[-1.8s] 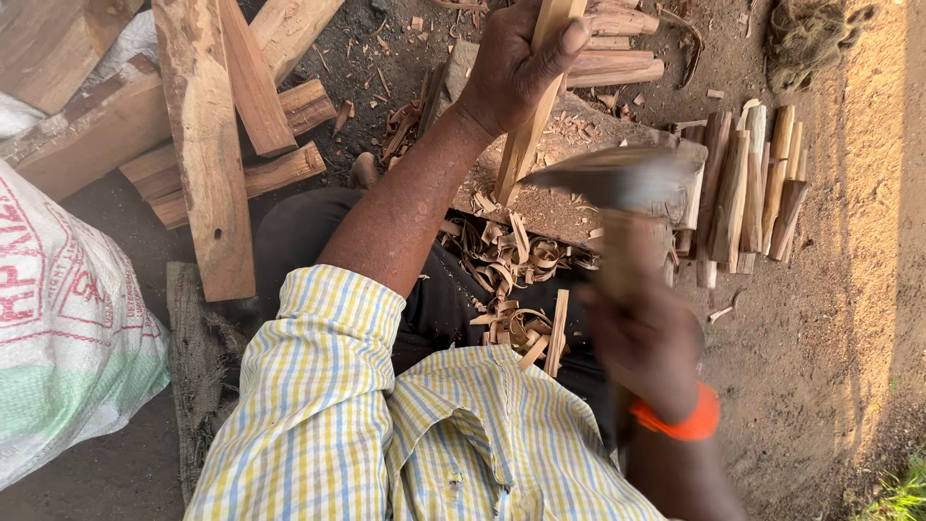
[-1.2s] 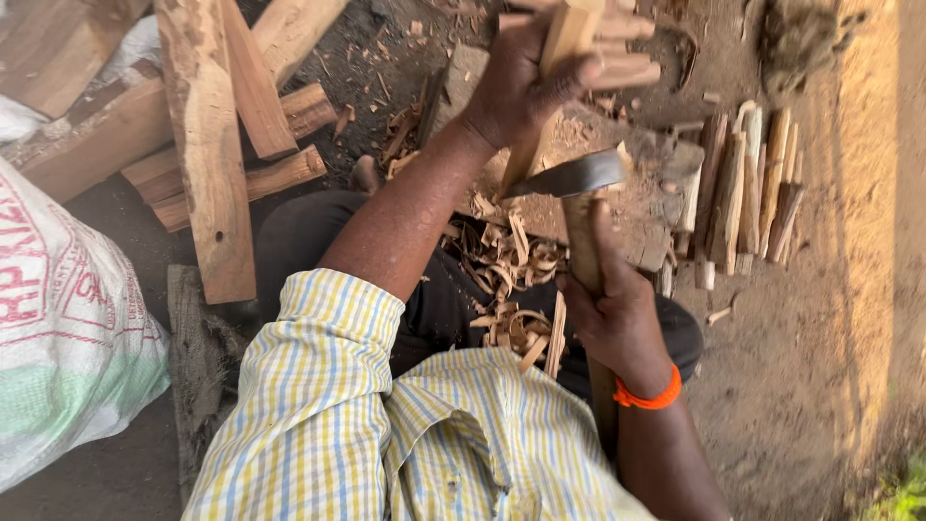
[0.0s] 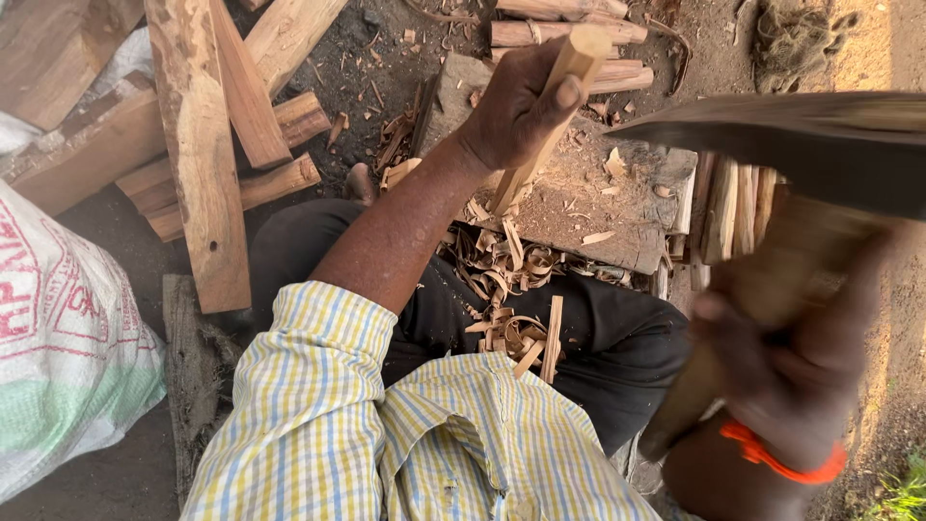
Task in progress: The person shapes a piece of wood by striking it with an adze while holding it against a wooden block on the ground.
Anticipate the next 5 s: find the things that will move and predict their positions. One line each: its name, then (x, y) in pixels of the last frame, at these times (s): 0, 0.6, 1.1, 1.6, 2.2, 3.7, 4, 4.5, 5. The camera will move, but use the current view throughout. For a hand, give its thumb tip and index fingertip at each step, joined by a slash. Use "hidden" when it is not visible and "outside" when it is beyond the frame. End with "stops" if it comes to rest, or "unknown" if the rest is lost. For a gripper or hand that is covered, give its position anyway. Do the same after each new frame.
adze with metal head and wooden handle: (789, 260) (752, 268) (721, 268) (709, 262) (573, 259) (539, 263) (508, 262) (626, 253) (588, 297)
pale faceted wooden stick: (548, 119) (550, 123) (543, 116) (541, 105) (541, 102) (480, 226) (408, 326) (590, 288) (526, 158)
left hand: (564, 90)/(576, 93) (572, 99)/(581, 99) (561, 88)/(578, 84) (560, 90)/(590, 56) (570, 79)/(591, 50) (516, 238)/(500, 212) (412, 324)/(413, 301) (594, 163)/(665, 152) (557, 1)/outside
right hand: (707, 308)/(822, 212) (661, 296)/(772, 211) (683, 310)/(806, 242) (662, 298)/(742, 229) (574, 279)/(594, 211) (528, 293)/(545, 221) (507, 298)/(509, 228) (607, 269)/(650, 212) (561, 308)/(614, 248)

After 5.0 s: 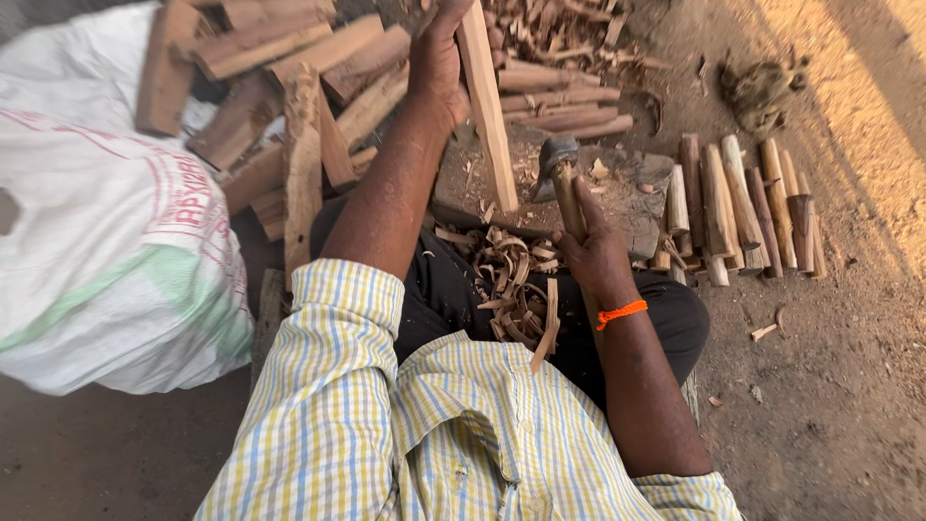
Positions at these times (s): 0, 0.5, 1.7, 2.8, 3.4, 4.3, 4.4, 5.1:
adze with metal head and wooden handle: (573, 220) (585, 210) (544, 136) (547, 166) (574, 144) (603, 108) (547, 136) (640, 74)
pale faceted wooden stick: (488, 98) (467, 88) (494, 81) (489, 82) (480, 87) (491, 90) (493, 86) (487, 83)
left hand: outside (442, 2)/(476, 21) (479, 38)/(518, 54) (468, 29)/(508, 47) (465, 31)/(502, 42) (470, 37)/(516, 71) (471, 35)/(515, 73) (466, 30)/(511, 65)
right hand: (555, 234)/(581, 175) (564, 224)/(598, 162) (556, 161)/(567, 79) (538, 200)/(530, 135) (559, 185)/(573, 112) (560, 158)/(554, 118) (538, 168)/(541, 90) (599, 138)/(616, 49)

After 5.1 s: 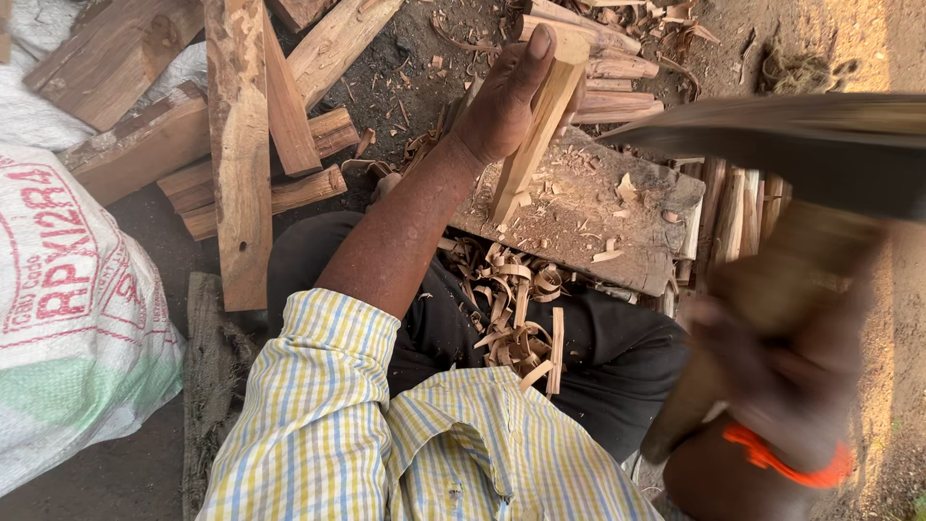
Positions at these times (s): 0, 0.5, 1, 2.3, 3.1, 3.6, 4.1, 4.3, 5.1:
adze with metal head and wooden handle: (793, 272) (774, 270) (737, 262) (562, 283) (614, 253) (608, 256) (597, 254) (671, 253) (605, 265)
left hand: (533, 52)/(572, 96) (526, 43)/(569, 87) (523, 49)/(566, 89) (520, 41)/(568, 67) (544, 55)/(582, 94) (544, 53)/(577, 99) (537, 44)/(578, 87) (535, 37)/(577, 80) (532, 41)/(571, 83)
right hand: (692, 306)/(776, 226) (692, 303)/(760, 236) (654, 304)/(676, 266) (549, 303)/(568, 226) (633, 281)/(697, 192) (614, 296)/(650, 234) (580, 277)/(617, 190) (649, 284)/(681, 225) (587, 293)/(602, 222)

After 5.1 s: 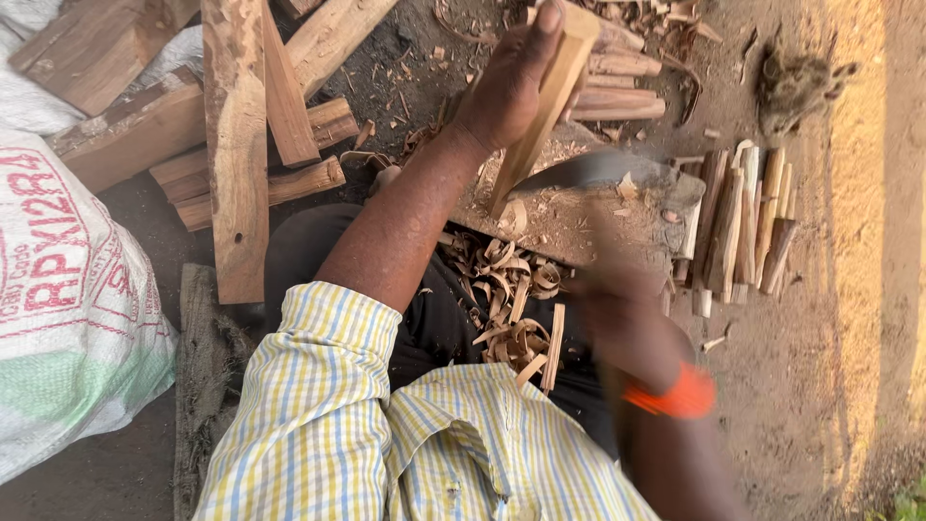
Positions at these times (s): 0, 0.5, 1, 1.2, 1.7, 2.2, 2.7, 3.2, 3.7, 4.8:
adze with metal head and wooden handle: (608, 260) (594, 265) (569, 262) (659, 257) (646, 262) (578, 259) (603, 248) (607, 252) (601, 249) (623, 254)
pale faceted wooden stick: (543, 113) (536, 108) (533, 108) (541, 106) (533, 113) (531, 94) (542, 105) (545, 110) (547, 100) (538, 104)
left hand: (542, 29)/(577, 74) (535, 20)/(580, 46) (536, 18)/(580, 49) (557, 22)/(570, 44) (541, 23)/(571, 30) outside/(566, 58) (538, 17)/(586, 65) (545, 23)/(587, 71) (551, 20)/(586, 70) (547, 18)/(586, 19)
right hand: (589, 289)/(606, 217) (571, 292)/(597, 220) (568, 285)/(599, 207) (627, 289)/(689, 204) (611, 288)/(660, 213) (558, 282)/(584, 203) (576, 270)/(616, 185) (585, 273)/(617, 193) (601, 279)/(637, 201) (595, 281)/(636, 202)

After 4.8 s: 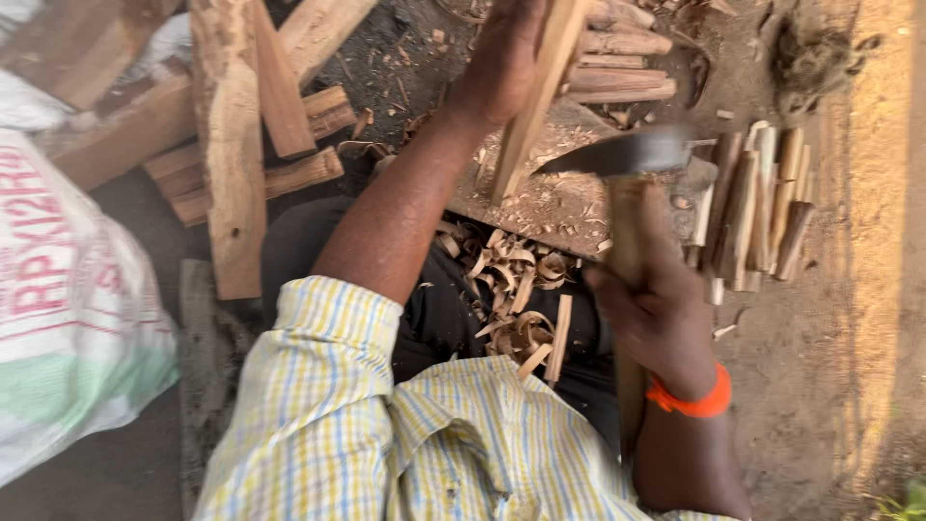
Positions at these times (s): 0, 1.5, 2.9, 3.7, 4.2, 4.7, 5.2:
adze with metal head and wooden handle: (628, 249) (573, 238) (646, 274) (615, 287) (610, 296) (603, 309) (597, 308)
pale faceted wooden stick: (540, 95) (529, 77) (543, 75) (537, 174) stops
left hand: (548, 5)/(589, 5) outside/(567, 43) (568, 56)/(568, 8) (295, 268)/(224, 220) (733, 513)/(734, 467) outside (655, 298)/(640, 295)
right hand: (599, 277)/(641, 196) (553, 269)/(567, 195) (618, 278)/(683, 219) (594, 300)/(614, 216) (600, 312)/(617, 236) (593, 324)/(613, 248) (584, 322)/(604, 251)

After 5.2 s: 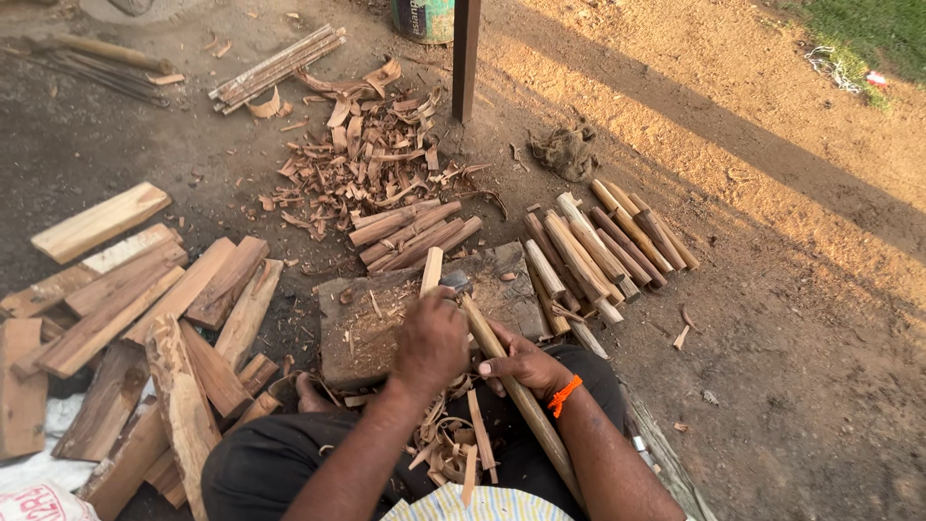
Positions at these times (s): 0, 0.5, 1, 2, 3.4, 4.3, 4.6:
adze with metal head and wooden handle: (495, 353) (502, 344) (499, 316) (441, 307) (399, 288) (408, 309) (421, 299)
pale faceted wooden stick: (427, 307) (437, 309) (418, 270) (373, 266) stops
left hand: (464, 314)/(459, 320) (439, 325)/(394, 294) (408, 282)/(394, 271) (314, 231)/(366, 238) (324, 233)/(370, 230) (314, 239)/(366, 235) (314, 240)/(365, 243)
right hand: (483, 367)/(474, 316) (490, 362)/(481, 310) (485, 339)/(481, 291) (448, 332)/(419, 280) (409, 312)/(374, 249) (418, 321)/(391, 271) (423, 320)/(399, 260)

